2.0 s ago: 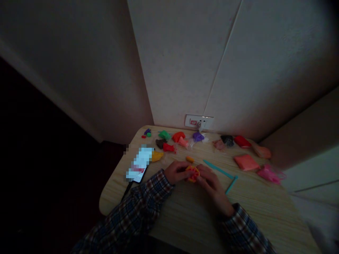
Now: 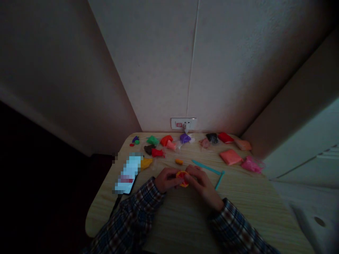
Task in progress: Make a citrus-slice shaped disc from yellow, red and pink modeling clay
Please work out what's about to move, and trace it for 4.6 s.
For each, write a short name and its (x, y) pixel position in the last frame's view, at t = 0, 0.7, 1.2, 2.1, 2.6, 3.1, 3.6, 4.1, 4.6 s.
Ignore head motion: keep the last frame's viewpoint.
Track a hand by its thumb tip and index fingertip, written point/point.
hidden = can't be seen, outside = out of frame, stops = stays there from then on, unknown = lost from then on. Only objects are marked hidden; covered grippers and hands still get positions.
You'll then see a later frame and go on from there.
right hand: (183, 175)/(184, 185) (184, 173)/(185, 184) (186, 172)/(189, 185) (185, 175)/(191, 188) (186, 175)/(189, 189) (185, 175)/(191, 188) (184, 175)/(188, 187) (185, 175)/(184, 185) (186, 175)/(187, 186)

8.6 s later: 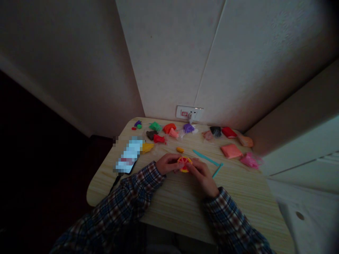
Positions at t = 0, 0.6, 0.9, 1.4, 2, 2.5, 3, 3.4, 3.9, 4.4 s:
yellow, red and pink clay citrus-slice disc: (184, 164) (184, 167) (185, 165) (184, 164) (186, 163) (188, 158) (184, 158) (185, 161) (182, 163) (182, 164)
left hand: (187, 166)/(185, 167) (188, 168)/(182, 170) (189, 168)/(185, 171) (187, 167)/(188, 168) (185, 159)/(180, 168) (184, 156)/(186, 158) (185, 159)/(183, 149) (187, 164)/(185, 155) (186, 163)/(180, 161) (186, 162)/(182, 160)
right hand: (186, 163)/(183, 175) (186, 163)/(184, 174) (187, 162)/(188, 174) (187, 163)/(188, 174) (188, 163)/(188, 175) (192, 164)/(190, 157) (193, 161)/(189, 157) (185, 162)/(185, 167) (182, 166)/(183, 171) (183, 165)/(183, 171)

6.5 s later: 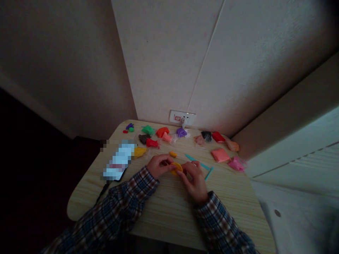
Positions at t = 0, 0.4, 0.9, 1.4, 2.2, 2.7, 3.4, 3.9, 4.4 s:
right hand: (177, 171)/(178, 174) (180, 168)/(181, 174) (181, 169)/(181, 177) (182, 168)/(181, 176) (180, 171)/(180, 179) (182, 172)/(182, 181) (176, 176)/(176, 183) (181, 172)/(181, 184) (182, 173)/(183, 184)

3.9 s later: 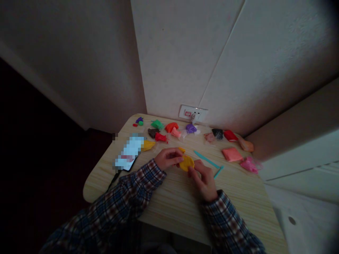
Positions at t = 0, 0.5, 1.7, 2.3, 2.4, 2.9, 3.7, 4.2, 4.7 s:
yellow, red and pink clay citrus-slice disc: (186, 164) (187, 165) (187, 159) (185, 162) (185, 162) (185, 165) (184, 171) (182, 163) (182, 162)
left hand: (187, 160)/(183, 159) (188, 165)/(181, 165) (186, 159)/(186, 149) (186, 158)/(181, 157) (186, 159)/(181, 158) (186, 162)/(181, 160) (188, 167)/(184, 165) (186, 165)/(185, 161) (185, 164)/(183, 157)
right hand: (190, 167)/(189, 179) (191, 168)/(191, 179) (192, 160)/(192, 171) (190, 164)/(189, 174) (191, 164)/(188, 173) (188, 166)/(189, 176) stops

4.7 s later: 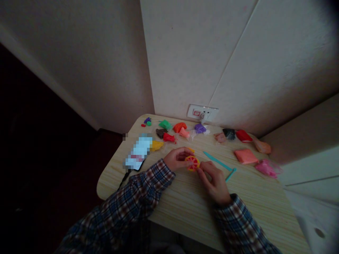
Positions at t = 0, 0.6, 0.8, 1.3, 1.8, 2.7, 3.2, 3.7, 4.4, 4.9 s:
left hand: (196, 165)/(193, 157) (197, 167)/(194, 158) (198, 167)/(194, 158) (200, 167)/(195, 163) (198, 165)/(194, 157) (197, 166)/(193, 157) (197, 168)/(194, 159) (198, 170)/(196, 163) (198, 173)/(196, 165) (199, 171)/(195, 162)
right hand: (197, 169)/(198, 177) (199, 168)/(200, 178) (198, 167)/(199, 178) (200, 166)/(200, 177) (198, 168)/(199, 179) (199, 167)/(198, 176) (199, 168)/(196, 175) (201, 167)/(202, 179) (202, 167)/(205, 180) (202, 165)/(206, 178)

